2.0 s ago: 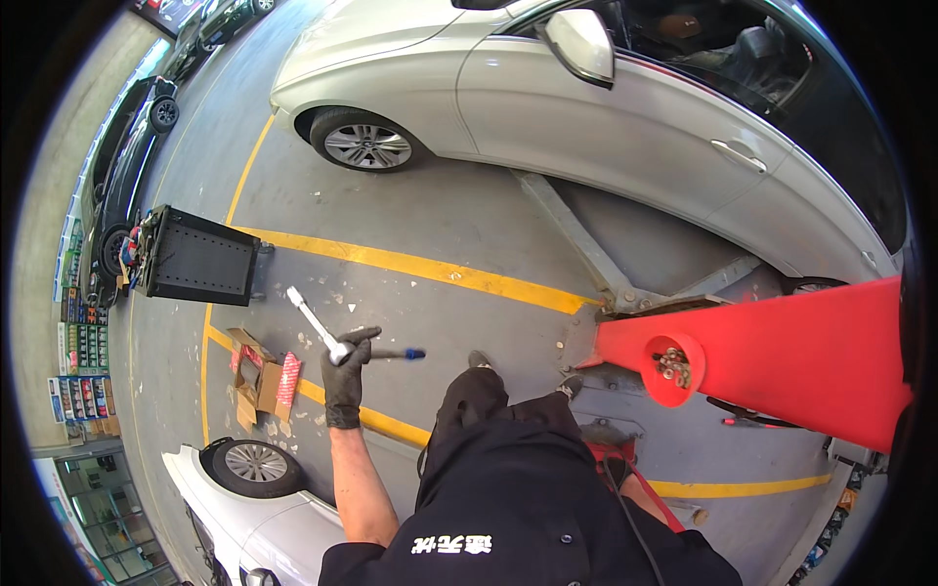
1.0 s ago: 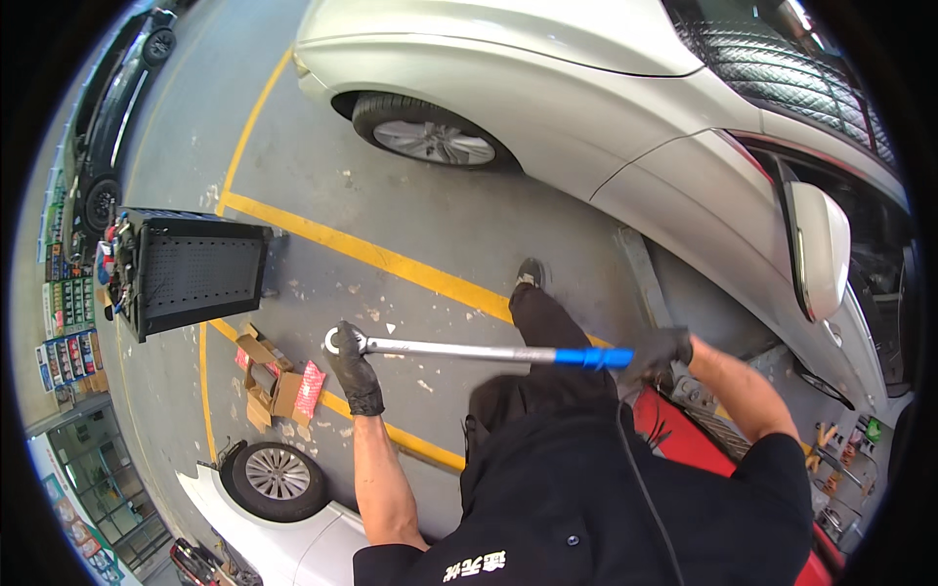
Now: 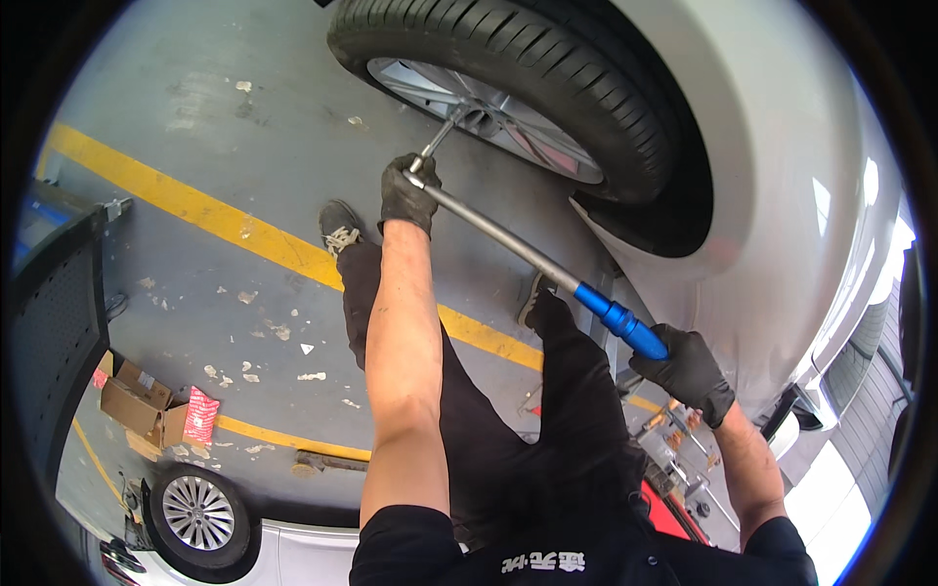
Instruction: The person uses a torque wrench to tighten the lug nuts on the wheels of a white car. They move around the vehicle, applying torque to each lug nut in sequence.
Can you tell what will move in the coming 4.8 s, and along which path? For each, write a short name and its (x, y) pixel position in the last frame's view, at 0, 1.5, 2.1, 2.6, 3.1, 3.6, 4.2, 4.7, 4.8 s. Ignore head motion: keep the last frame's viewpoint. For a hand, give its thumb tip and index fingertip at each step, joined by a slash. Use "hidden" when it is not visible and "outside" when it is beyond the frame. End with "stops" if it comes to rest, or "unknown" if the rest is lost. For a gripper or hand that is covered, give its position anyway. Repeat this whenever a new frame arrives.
silver torque wrench with blue handle: (528, 253) (554, 233) (559, 225) (392, 342) hidden hidden hidden hidden hidden
left hand: (410, 155)/(417, 157) (443, 146)/(456, 142) (450, 132)/(457, 131) (209, 254)/(227, 249) unknown
right hand: (638, 370)/(648, 348) (623, 291)/(626, 284) (633, 287)/(637, 276) (521, 414)/(525, 368) outside unknown

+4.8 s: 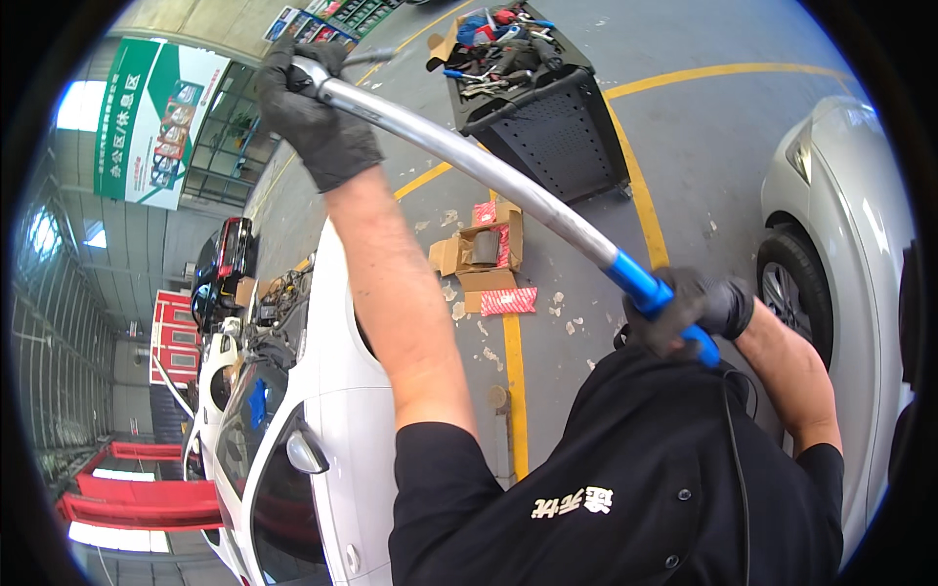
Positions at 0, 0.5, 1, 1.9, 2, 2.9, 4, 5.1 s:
silver torque wrench with blue handle: (531, 196) (518, 207) (575, 239) (580, 201) (594, 249) (598, 217) (602, 178) (598, 196)
left hand: (282, 46)/(296, 52) (246, 68)/(267, 80) (235, 45)/(259, 41) (234, 0)/outside (225, 10)/(251, 2) outside outside outside
right hand: (653, 346)/(654, 337) (615, 319)/(618, 297) (690, 381)/(684, 383) (658, 322)/(659, 310) (685, 394)/(681, 403) (686, 345)/(678, 343) (689, 295)/(700, 280) (675, 311)/(685, 291)

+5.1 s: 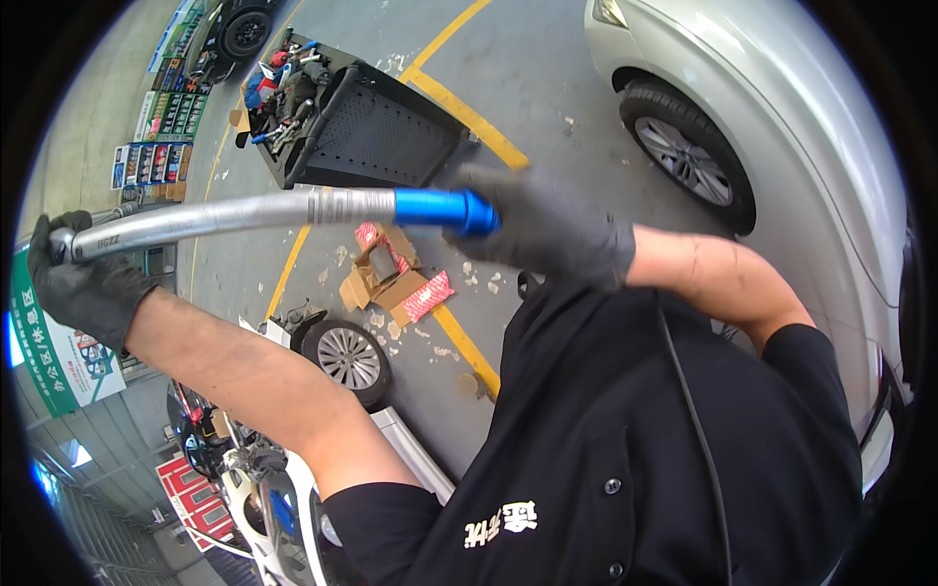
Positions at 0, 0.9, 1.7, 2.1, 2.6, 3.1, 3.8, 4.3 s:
silver torque wrench with blue handle: (312, 207) (319, 242) (329, 248) (324, 244) (325, 268) (320, 262) (316, 252) (306, 298)
left hand: (48, 235)/(51, 218) (50, 260)/(51, 244) (56, 278)/(63, 257) (68, 276)/(72, 263) (77, 283)/(87, 273) (83, 282)/(89, 268) (105, 283)/(111, 275) (104, 325)/(122, 321)
right hand: (461, 246)/(466, 219) (461, 273)/(478, 252) (462, 286)/(470, 263) (465, 272)/(463, 245) (471, 305)/(475, 278) (464, 291)/(468, 278) (477, 286)/(484, 272) (512, 290)/(507, 283)

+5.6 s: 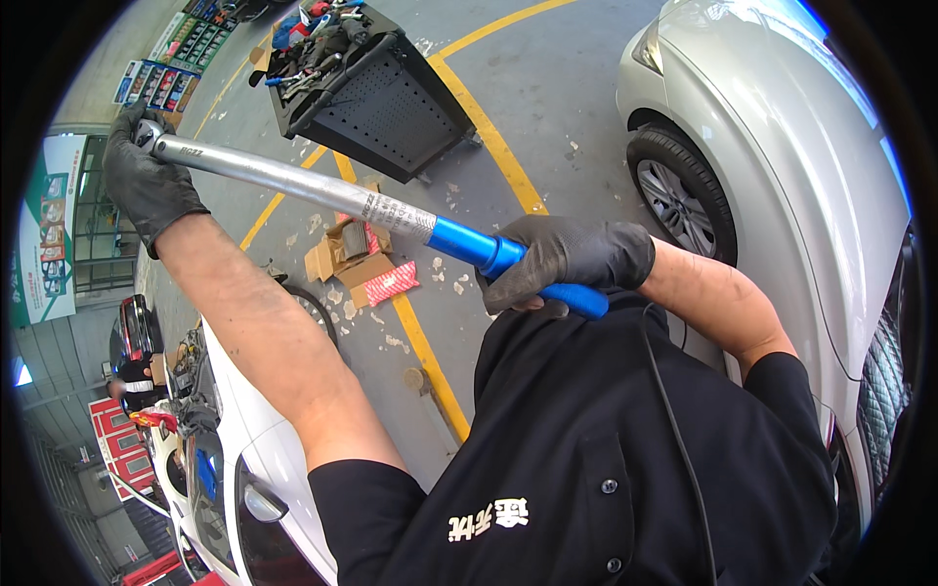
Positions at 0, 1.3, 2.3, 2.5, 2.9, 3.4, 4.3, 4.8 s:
silver torque wrench with blue handle: (361, 202) (334, 192) (335, 225) (344, 221) (360, 219) (353, 173) (361, 157) (353, 180)
left hand: (136, 112)/(140, 108) (62, 148)/(72, 136) (59, 157)/(74, 144) (67, 148)/(82, 130) (74, 133)/(87, 111) (96, 101)/(103, 97) (83, 107)/(94, 97) unknown
right hand: (490, 305)/(506, 306) (469, 279)/(484, 259) (483, 295)/(490, 276) (492, 315)/(499, 310) (512, 317)/(532, 329) (484, 272)/(489, 252) (482, 257)/(489, 243) (495, 281)/(494, 277)

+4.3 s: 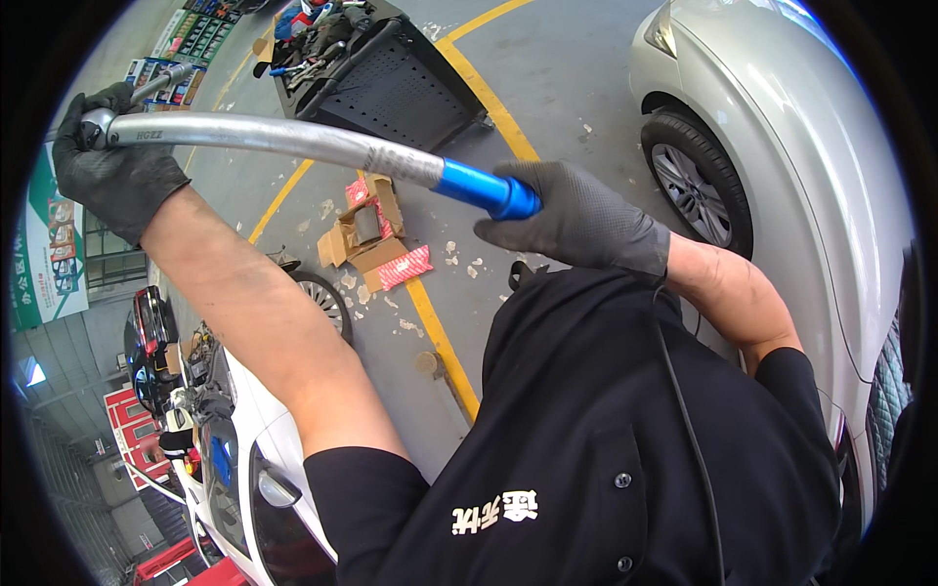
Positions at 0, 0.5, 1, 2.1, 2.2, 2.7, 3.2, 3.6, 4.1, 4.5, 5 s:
silver torque wrench with blue handle: (356, 151) (349, 175) (364, 178) (399, 139) (403, 140) (399, 137) (397, 147) (401, 151) (404, 155) (426, 161) (429, 143)
right hand: (484, 251)/(493, 235) (497, 276)/(497, 271) (502, 284)/(517, 270) (520, 249)/(519, 227) (527, 247)/(528, 228) (525, 258)/(526, 234) (514, 257)/(511, 224) (518, 263)/(511, 231) (526, 275)/(521, 256) (579, 301)/(587, 301) (563, 292)/(555, 283)

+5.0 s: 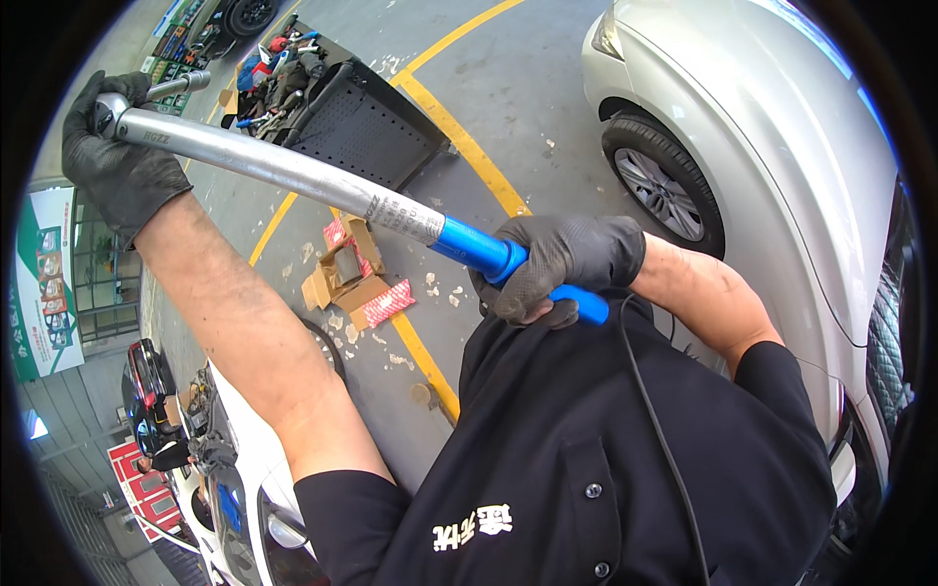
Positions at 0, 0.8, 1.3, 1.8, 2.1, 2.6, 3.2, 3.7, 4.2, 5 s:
silver torque wrench with blue handle: (361, 198) (374, 193) (383, 192) (463, 176) (540, 211) (656, 303) (675, 248) (674, 263) (681, 256) (684, 257)
left hand: (98, 99)/(103, 82) (121, 79)/(129, 63) (126, 74)/(139, 61) (191, 85)/(213, 66) (401, 103)/(408, 106) (603, 229)/(610, 232) (634, 205)/(637, 207) (645, 201)/(648, 201) stops
right hand: (505, 316)/(500, 308) (515, 313)/(530, 305) (516, 311)/(536, 305) (559, 271)/(559, 262) (626, 286)/(625, 274) (705, 349)/(701, 351) (709, 286)/(713, 290) (701, 324)/(708, 320) (725, 313)/(729, 307) (727, 305)/(730, 303)

